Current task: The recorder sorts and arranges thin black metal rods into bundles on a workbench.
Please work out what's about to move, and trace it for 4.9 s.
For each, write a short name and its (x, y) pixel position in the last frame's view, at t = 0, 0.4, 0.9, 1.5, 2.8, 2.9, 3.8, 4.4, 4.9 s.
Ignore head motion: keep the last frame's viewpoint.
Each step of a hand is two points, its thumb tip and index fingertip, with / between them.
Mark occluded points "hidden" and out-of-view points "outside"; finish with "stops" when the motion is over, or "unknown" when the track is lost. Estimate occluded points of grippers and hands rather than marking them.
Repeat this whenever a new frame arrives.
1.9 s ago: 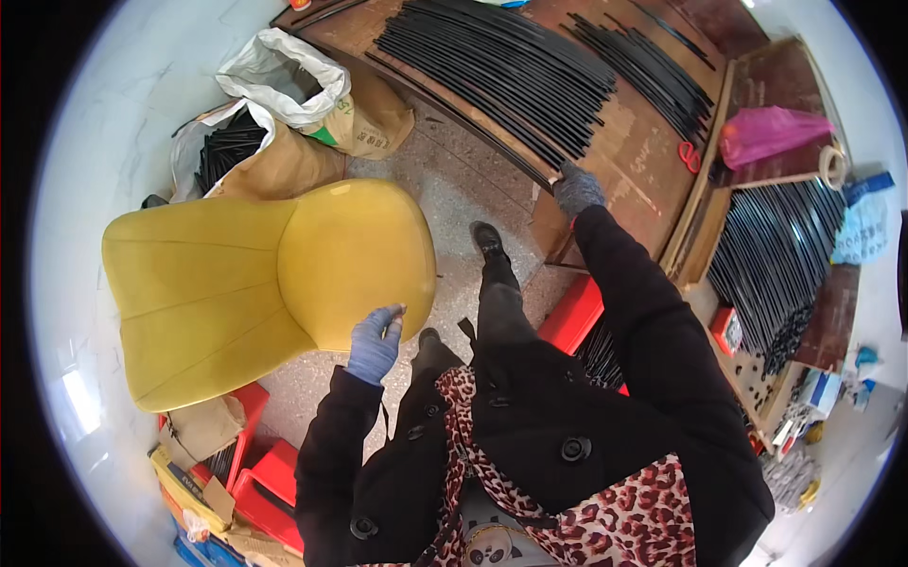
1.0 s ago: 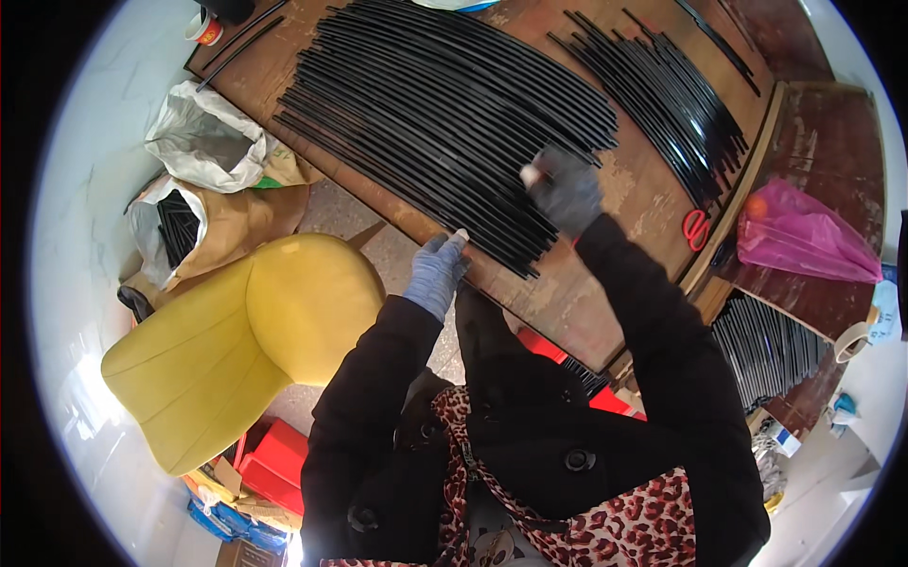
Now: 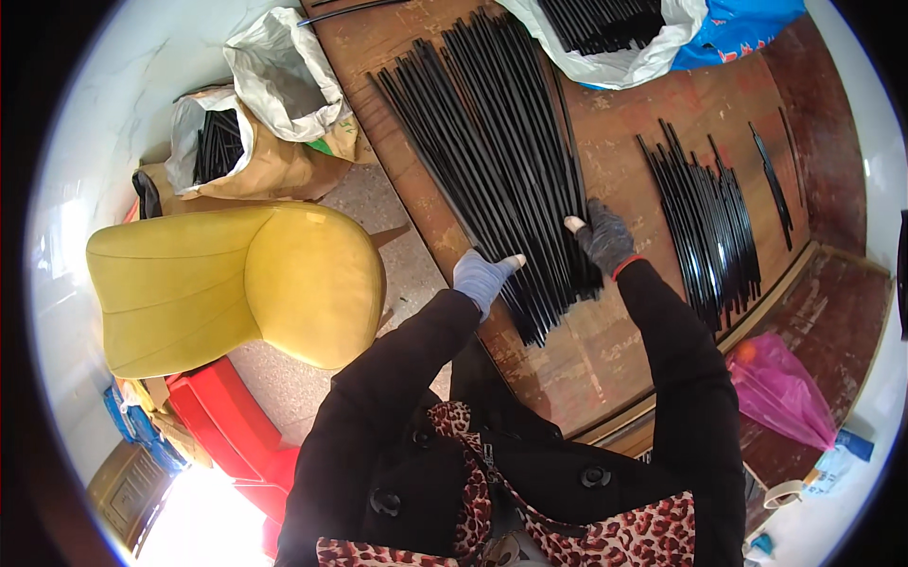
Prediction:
bundle of long black rods: (494, 170) (481, 171) (482, 169) (477, 175) (310, 395) (304, 412) (267, 460) (223, 469) (217, 467)
left hand: (515, 260)/(494, 259) (520, 267)/(502, 256) (517, 268)/(506, 252) (498, 285)/(497, 262) (350, 460)/(340, 441) (346, 472)/(337, 453) (305, 504)/(296, 491) (250, 490)/(244, 482) (238, 486)/(234, 478)
right hand: (575, 221)/(591, 204) (539, 248)/(561, 228) (519, 260)/(528, 241) (515, 272)/(514, 254) (370, 442)/(369, 419) (365, 452)/(365, 430) (320, 473)/(316, 453) (244, 483)/(244, 476) (233, 479)/(235, 473)

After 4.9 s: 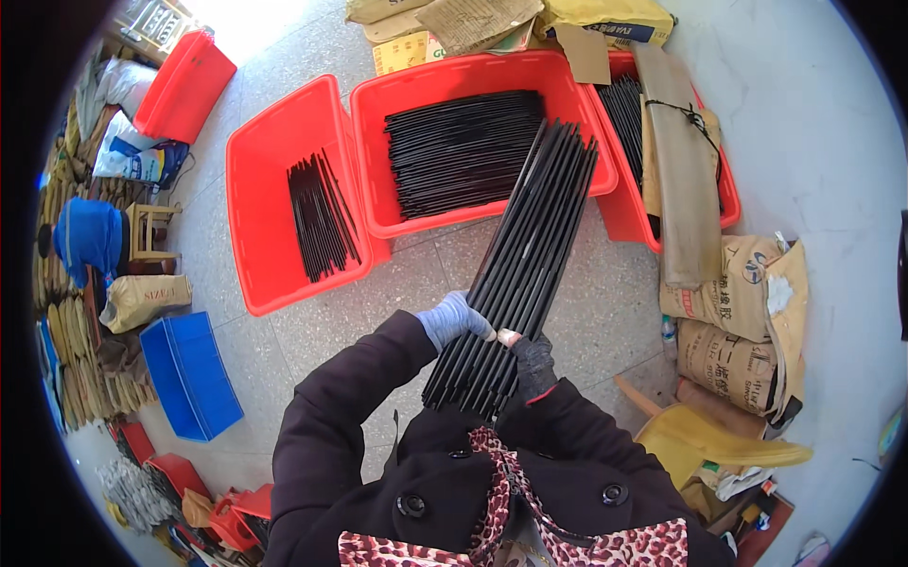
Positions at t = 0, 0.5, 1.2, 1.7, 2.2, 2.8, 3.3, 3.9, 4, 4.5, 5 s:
bundle of long black rods: (524, 269) (511, 187) (487, 145) (476, 132) (476, 143) (469, 156) (478, 158) (488, 145) stops
left hand: (484, 338)/(494, 318) (478, 237)/(487, 224) (447, 167)/(456, 163) (436, 148)/(443, 144) (424, 134)/(431, 124) (428, 162)/(436, 143) (418, 172)/(433, 166) (424, 189)/(427, 189) (425, 200)/(427, 199) (418, 226)/(425, 222) (450, 277)/(457, 274)
right hand: (510, 336)/(508, 328) (496, 248)/(497, 243) (453, 179)/(458, 181) (437, 156)/(441, 159) (420, 160)/(416, 167) (430, 181)/(427, 183) (436, 196)/(435, 196) (456, 216)/(457, 209) (457, 220)/(458, 213) (464, 249)/(467, 243) (507, 319)/(511, 309)

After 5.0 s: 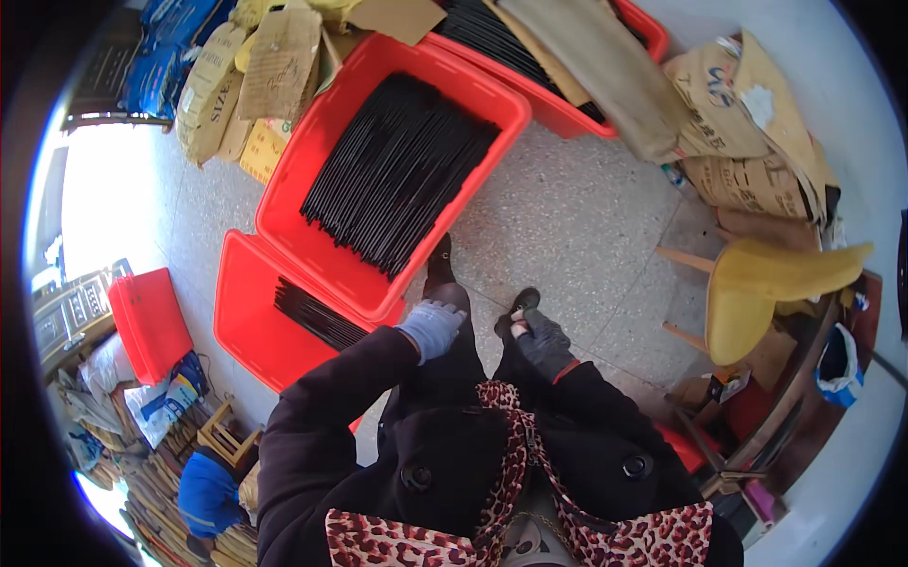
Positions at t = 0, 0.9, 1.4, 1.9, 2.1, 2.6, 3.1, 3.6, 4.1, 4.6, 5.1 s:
left hand: (453, 328)/(456, 318) (605, 323)/(605, 312) (678, 377)/(680, 371) (740, 373)/(739, 368) (745, 377)/(744, 372) (776, 381)/(774, 376) (805, 340)/(804, 339) (813, 324)/(810, 323) (814, 330)/(814, 329) stops
right hand: (521, 329)/(518, 318) (625, 374)/(631, 365) (697, 410)/(700, 402) (734, 421)/(734, 418) (739, 426)/(739, 423) (771, 414)/(772, 413) (829, 355)/(830, 358) (826, 333)/(829, 340) (818, 342)/(821, 341) (814, 337)/(821, 338) (807, 345)/(815, 343)

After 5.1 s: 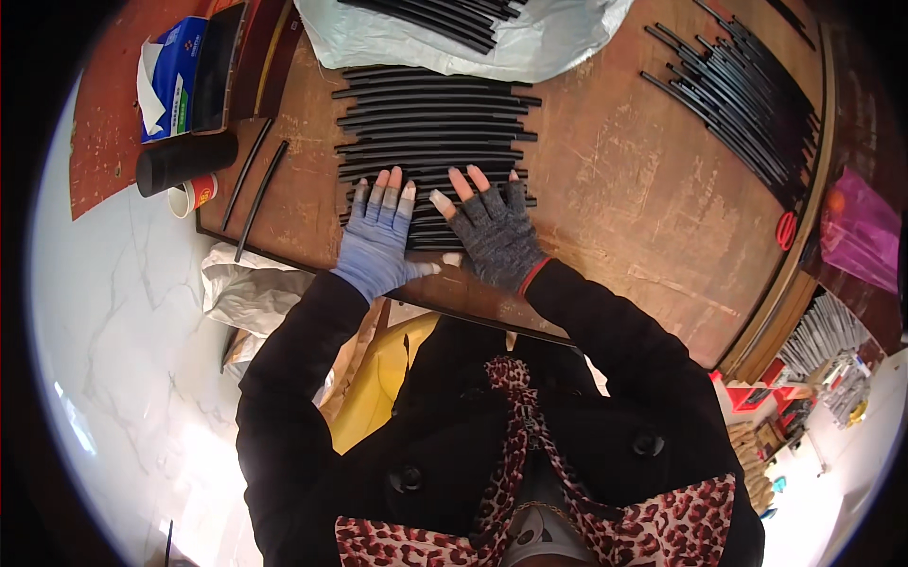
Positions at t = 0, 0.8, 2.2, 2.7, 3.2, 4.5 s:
bunch of short black tubes: (434, 156) hidden (474, 278) stops
handful of short black tubes: hidden hidden (440, 198) (434, 185) (435, 175) (410, 111)
right hand: (462, 255)/(444, 199) (526, 251)/(535, 219) (538, 241)/(533, 229) (539, 240)/(535, 232) (536, 245)/(535, 233) (535, 246)/(535, 234)

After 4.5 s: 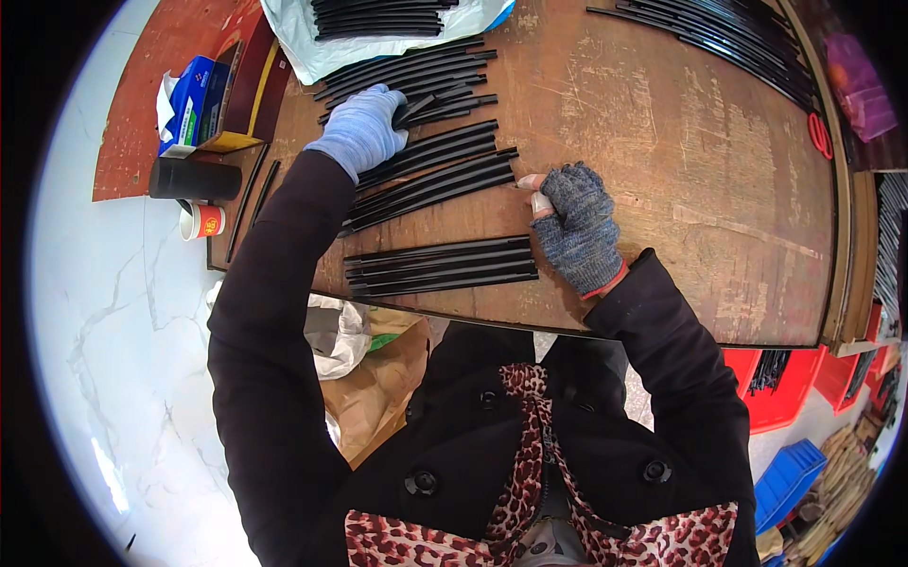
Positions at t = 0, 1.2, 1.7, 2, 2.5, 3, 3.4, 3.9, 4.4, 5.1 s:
bunch of short black tubes: (426, 177) (426, 177) (426, 177) (426, 177) (426, 177) (426, 177) (426, 177) (421, 191) (441, 151) (424, 153)
handful of short black tubes: (386, 113) (381, 67) (377, 82) (393, 93) (398, 109) (300, 106) (388, 175) hidden hidden hidden
bunch of thin glossy black rods: (712, 43) (712, 43) (712, 43) (712, 43) (712, 43) (712, 43) (712, 43) (712, 43) (702, 34) (722, 118)
left hand: (392, 130)/(394, 107) (379, 90)/(379, 63) (373, 109)/(372, 82) (387, 108)/(389, 80) (387, 127)/(389, 103) (317, 70)/(315, 43) (400, 231)/(407, 214) (440, 258)/(432, 173) (427, 236)/(417, 150) (421, 236)/(421, 150)
right hand: (542, 208)/(532, 185) (541, 207)/(529, 187) (542, 209)/(531, 186) (542, 208)/(531, 185) (544, 207)/(532, 182) (428, 178)/(448, 66) (452, 190)/(441, 139) (492, 178)/(480, 126) (707, 21)/(720, 15) (723, 109)/(737, 90)

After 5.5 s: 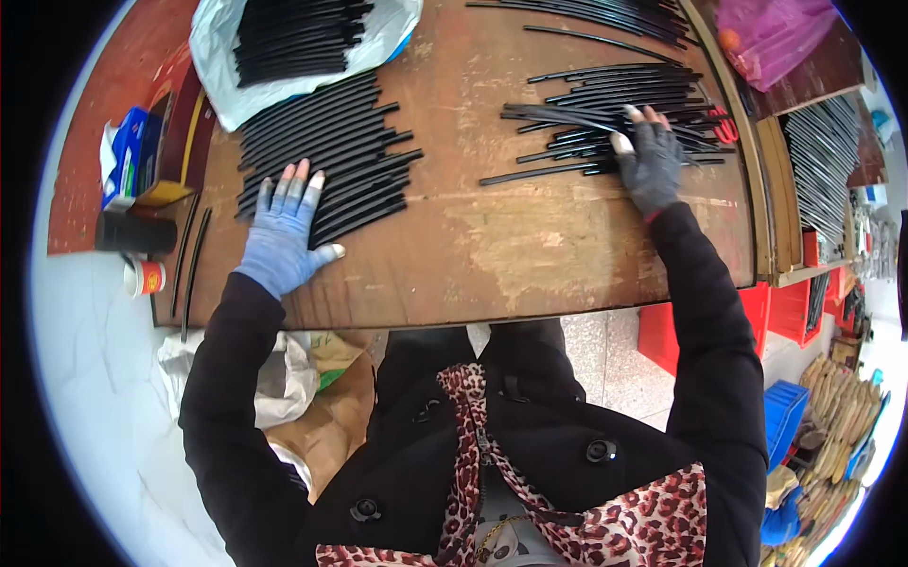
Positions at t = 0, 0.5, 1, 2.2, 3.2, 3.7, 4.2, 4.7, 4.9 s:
single short black tube: hidden (341, 252) (345, 261) (422, 285) (442, 316) (527, 271) (527, 277) stops
single thin black rod: (603, 125) (579, 168) (588, 205) (551, 246) (361, 330) (400, 303) (419, 303) (427, 312) (431, 310)
left hand: (331, 247)/(320, 174) (342, 271)/(338, 231) (347, 276)/(343, 253) (360, 315)/(367, 290) (415, 322)/(425, 305) (336, 321)/(339, 306) (334, 320)/(339, 306) (335, 327)/(341, 317) (339, 328)/(346, 316)
right hand: (620, 137)/(635, 112) (627, 204)/(625, 183) (596, 219)/(580, 194) (669, 227)/(661, 196) (550, 306)/(541, 285) (640, 266)/(629, 255) (637, 276)/(631, 263) (631, 272)/(628, 266) (631, 268)/(628, 265)

